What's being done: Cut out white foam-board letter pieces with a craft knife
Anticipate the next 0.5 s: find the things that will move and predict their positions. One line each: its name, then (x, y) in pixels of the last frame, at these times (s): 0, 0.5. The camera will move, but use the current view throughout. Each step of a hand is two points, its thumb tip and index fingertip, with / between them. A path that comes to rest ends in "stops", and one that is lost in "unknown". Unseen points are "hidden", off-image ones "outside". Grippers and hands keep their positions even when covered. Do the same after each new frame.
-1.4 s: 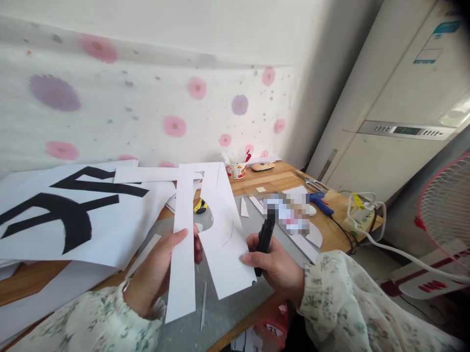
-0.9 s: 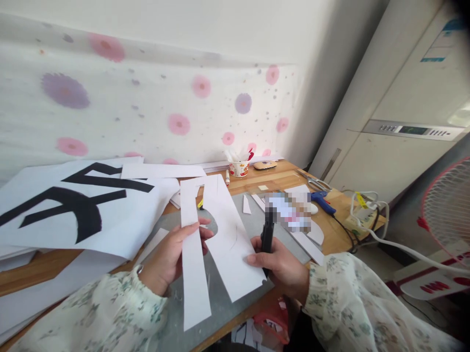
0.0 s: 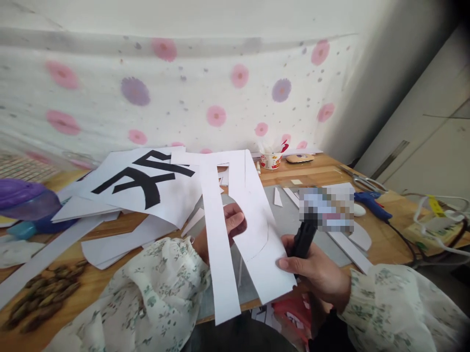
white foam-board letter piece: (244, 230) (231, 232)
black craft knife: (303, 242) (285, 248)
left hand: (246, 214)/(249, 216) (234, 208)/(261, 223)
right hand: (279, 264)/(280, 260) (264, 283)/(251, 272)

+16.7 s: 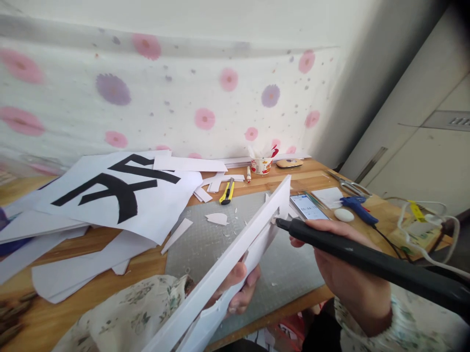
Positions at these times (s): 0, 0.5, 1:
white foam-board letter piece: hidden (223, 271) (215, 276)

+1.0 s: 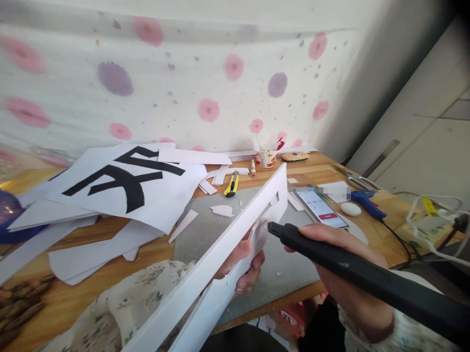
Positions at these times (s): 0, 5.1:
white foam-board letter piece: (222, 262) (356, 242)
left hand: (251, 241)/(264, 245) (247, 262)/(240, 225)

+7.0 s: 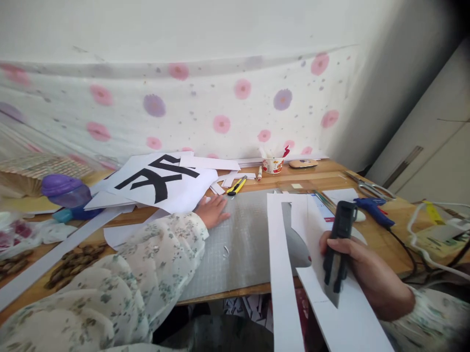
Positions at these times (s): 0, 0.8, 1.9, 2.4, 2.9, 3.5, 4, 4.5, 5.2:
white foam-board letter piece: (312, 269) (253, 262) (244, 241) (236, 256) (236, 264) (262, 237) (254, 237) (248, 232) (247, 232)
black craft knife: (339, 246) (272, 237) (278, 212) (251, 226) (252, 231) (273, 246) (308, 219) (296, 254) (284, 251)
left hand: (230, 214)/(229, 201) (223, 246)/(231, 232) (253, 316)/(267, 304) (237, 347)/(237, 351) outside (246, 261)/(256, 237) (243, 260)/(253, 234) (247, 256)/(252, 230) (248, 256)/(252, 231)
right hand: (321, 241)/(324, 249) (262, 236)/(266, 246) (259, 206)/(257, 193) (246, 220)/(236, 211) (254, 227)/(246, 217) (282, 238)/(280, 231) (277, 217)/(276, 210) (263, 239)/(268, 235) (256, 236)/(261, 235)

